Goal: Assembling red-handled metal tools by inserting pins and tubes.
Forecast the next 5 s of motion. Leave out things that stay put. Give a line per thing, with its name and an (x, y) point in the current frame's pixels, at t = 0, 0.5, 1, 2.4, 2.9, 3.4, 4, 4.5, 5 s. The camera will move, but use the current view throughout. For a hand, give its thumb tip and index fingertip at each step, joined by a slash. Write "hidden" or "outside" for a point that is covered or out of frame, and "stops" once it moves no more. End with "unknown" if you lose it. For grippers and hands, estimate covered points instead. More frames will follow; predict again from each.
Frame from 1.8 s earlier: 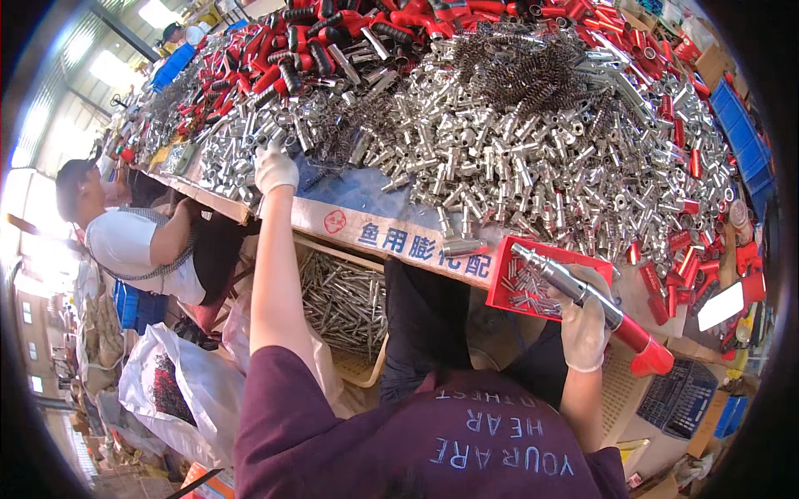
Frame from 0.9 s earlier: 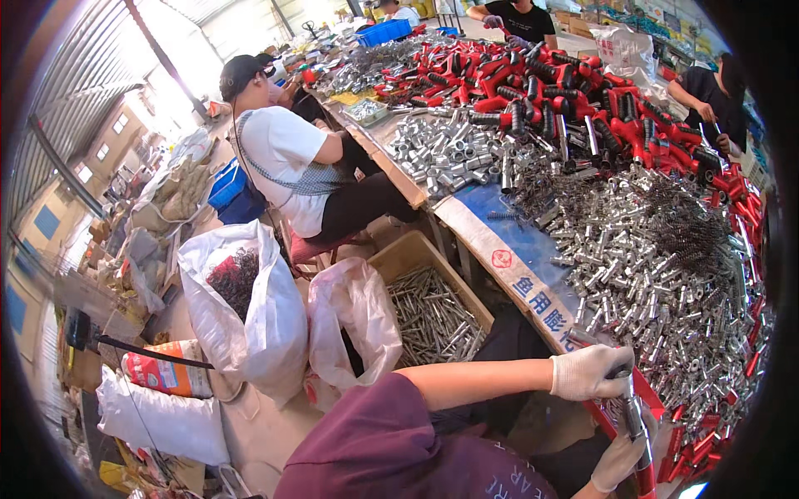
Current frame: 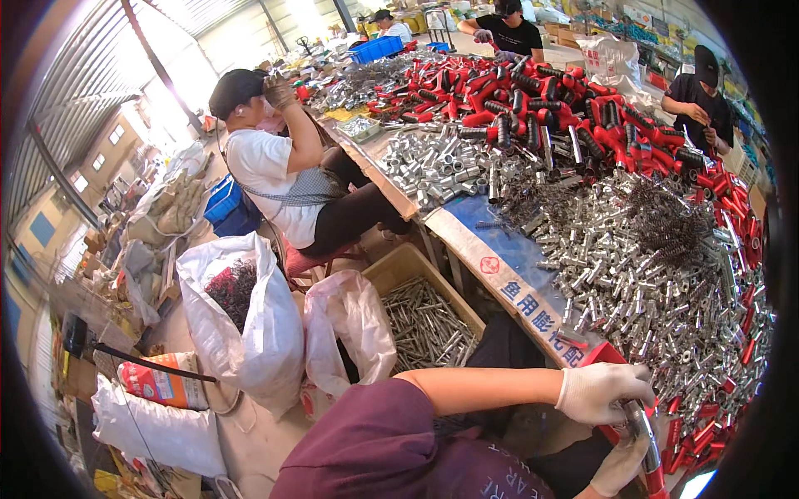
red-handled metal tool: (648, 447) (653, 452) (671, 451) (548, 439) (534, 435) (525, 411) hidden hidden hidden
short silver end sleeve: (633, 408) (632, 415) (610, 432) hidden hidden hidden hidden hidden hidden
left hand: (626, 419)/(645, 396) (606, 432)/(653, 388) (605, 443)/(615, 427) (537, 387)/(543, 383) (530, 386)/(538, 382) (540, 386)/(541, 379) (523, 462)/(534, 455) (519, 448)/(527, 438) (533, 459)/(538, 449)
right hand: (647, 440)/(651, 421) (648, 440)/(646, 426) (633, 427)/(631, 430) (542, 441)/(550, 445) (534, 439)/(543, 436) (522, 422)/(531, 419) (543, 425)/(548, 423) (530, 423)/(538, 421) (554, 429)/(542, 425)

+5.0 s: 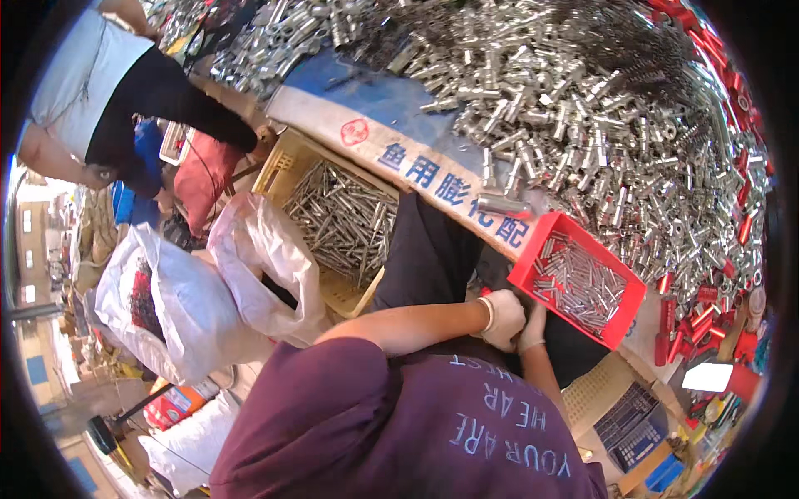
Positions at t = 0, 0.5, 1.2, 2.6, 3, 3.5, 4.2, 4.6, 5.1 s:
red-handled metal tool: hidden (459, 289) (541, 377) (512, 402) (514, 399) (541, 393) (516, 398) (524, 395) (525, 398)
left hand: (511, 345)/(515, 329) (436, 307)/(435, 302) (571, 425)/(571, 421) (552, 358)/(566, 353) (549, 359)/(562, 349) (545, 356)/(557, 346) (544, 362)/(555, 352) (537, 359)/(546, 346) (530, 363)/(539, 351)
right hand: (531, 295)/(517, 289) (534, 301)/(533, 287) (560, 394)/(553, 388) (516, 403)/(515, 407) (523, 401)/(529, 398) (539, 401)/(539, 399) (518, 418)/(520, 427) (549, 349)/(558, 358) (545, 344)/(557, 356)

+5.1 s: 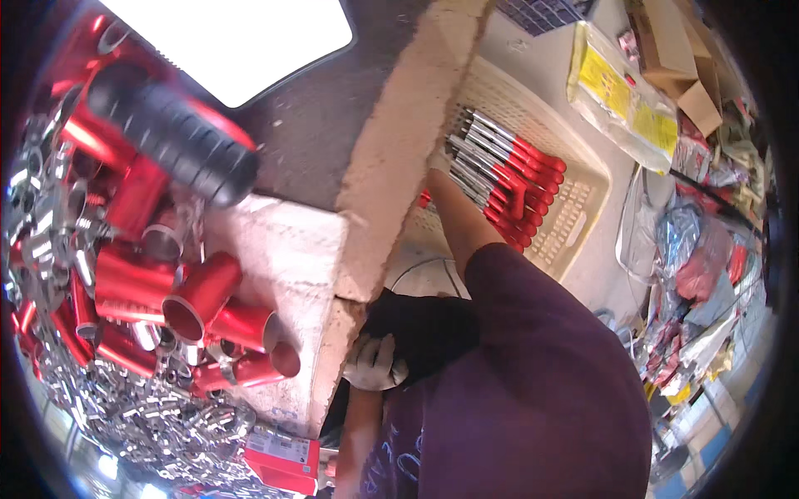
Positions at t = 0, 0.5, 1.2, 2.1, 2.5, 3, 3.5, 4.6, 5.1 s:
thin metal rod: hidden hidden hidden (63, 372) (187, 461) (248, 492) (251, 455) (241, 471) outside
left hand: (403, 356)/(390, 337) (419, 326)/(407, 303) (356, 458)/(352, 457) (271, 460)/(262, 464) (275, 473)/(259, 485) outside/(255, 496) outside/(126, 489) outside outside
right hand: (418, 168)/(431, 139) (457, 200)/(451, 189) (224, 384)/(196, 353) (68, 368)/(53, 354) (193, 474)/(186, 459) outside/(215, 469) (249, 456)/(238, 447) (242, 477)/(233, 460) outside

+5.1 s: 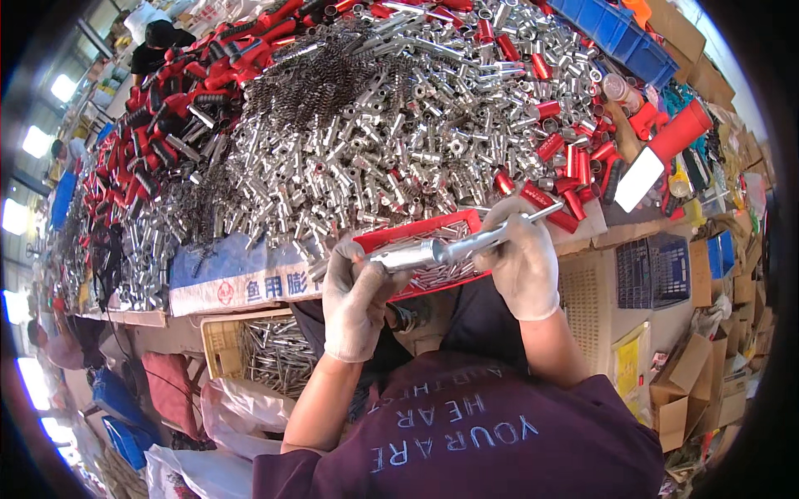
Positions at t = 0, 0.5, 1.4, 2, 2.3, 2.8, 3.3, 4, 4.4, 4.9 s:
thin metal rod: (506, 230) (459, 254) (411, 287) hidden hidden hidden hidden hidden hidden hidden
silver metal tube housing: (406, 257) (435, 293) (356, 245) (233, 187) (210, 176) (368, 258) (393, 291) (175, 144) (213, 171) (341, 252)
left hand: (374, 265)/(367, 246) (460, 306)/(461, 305) (311, 219)/(341, 215) (244, 205)/(237, 208) (225, 184)/(227, 187) (367, 284)/(359, 267) (384, 309)/(368, 260) (201, 149)/(196, 145) (198, 158)/(191, 167) (313, 265)/(303, 254)
right hand: (514, 218)/(490, 220) (453, 264)/(419, 269) (416, 289)/(430, 310) (436, 242)/(439, 262) (438, 245)/(439, 256) (458, 233)/(451, 228) (400, 300)/(398, 284) (446, 251)/(447, 242) (438, 249)/(439, 241) (395, 261)/(405, 197)

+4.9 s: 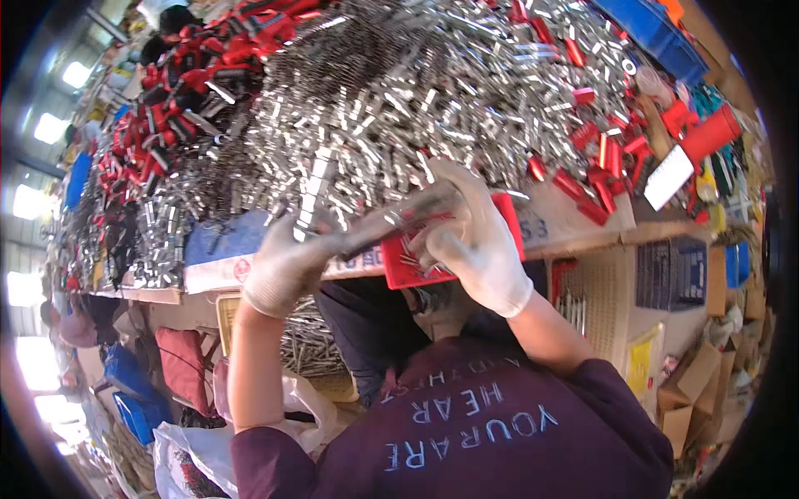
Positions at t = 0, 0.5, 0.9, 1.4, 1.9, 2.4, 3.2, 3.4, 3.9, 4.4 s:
silver metal tube housing: (368, 230) (450, 275) (448, 285) (465, 298) (474, 298) (474, 297) (393, 269) (395, 264) (427, 265) (430, 251)
slotted steel tube: (424, 203) (521, 248) (492, 269) (487, 283) (490, 285) (490, 285) (417, 249) (418, 247) (434, 259) (454, 237)
left hand: (338, 242)/(328, 231) (432, 281)/(432, 275) (472, 302)/(446, 255) (461, 318)/(451, 275) (463, 323)/(462, 272) (459, 322)/(458, 279) (402, 277)/(388, 254) (403, 273)/(390, 253) (418, 284)/(420, 247) (422, 273)/(418, 239)
right hand: (426, 243)/(439, 176) (541, 234)/(538, 225) (504, 255)/(493, 262) (494, 262)/(484, 277) (495, 268)/(485, 284) (506, 269)/(484, 281) (483, 219)/(481, 219) (484, 226)/(486, 225) (447, 268)/(446, 258) (466, 242)/(475, 238)

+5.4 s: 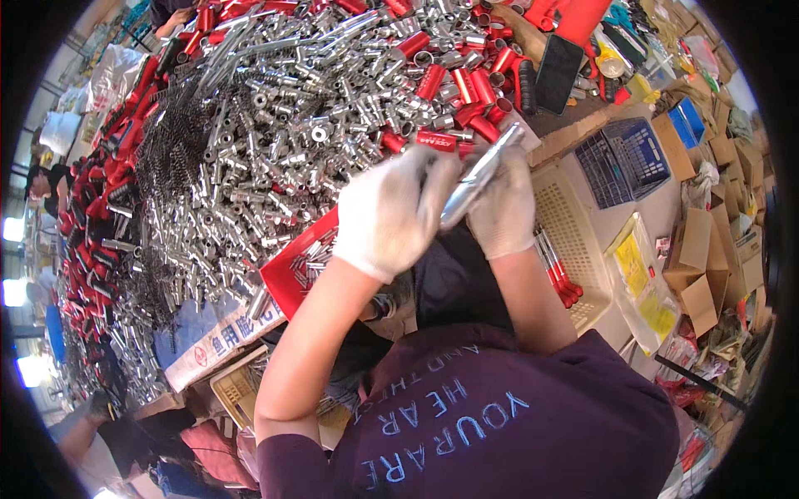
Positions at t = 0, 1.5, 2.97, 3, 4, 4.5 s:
red metal sleeve: (437, 141) (349, 240) (356, 267) (357, 269) (359, 272) (337, 318)
red and black pistol-grip handle: hidden hidden (125, 148) (124, 150) (222, 277) (256, 305)
left hand: (449, 180)/(437, 167) (177, 343)/(168, 345) (137, 146)/(131, 158) (139, 149)/(136, 163) (195, 312)/(201, 269) (277, 307)/(237, 286)
right hand: (469, 171)/(473, 160) (334, 286)/(333, 260) (333, 300)/(332, 270) (333, 302)/(333, 272) (351, 306)/(351, 274) (349, 346)/(347, 321)

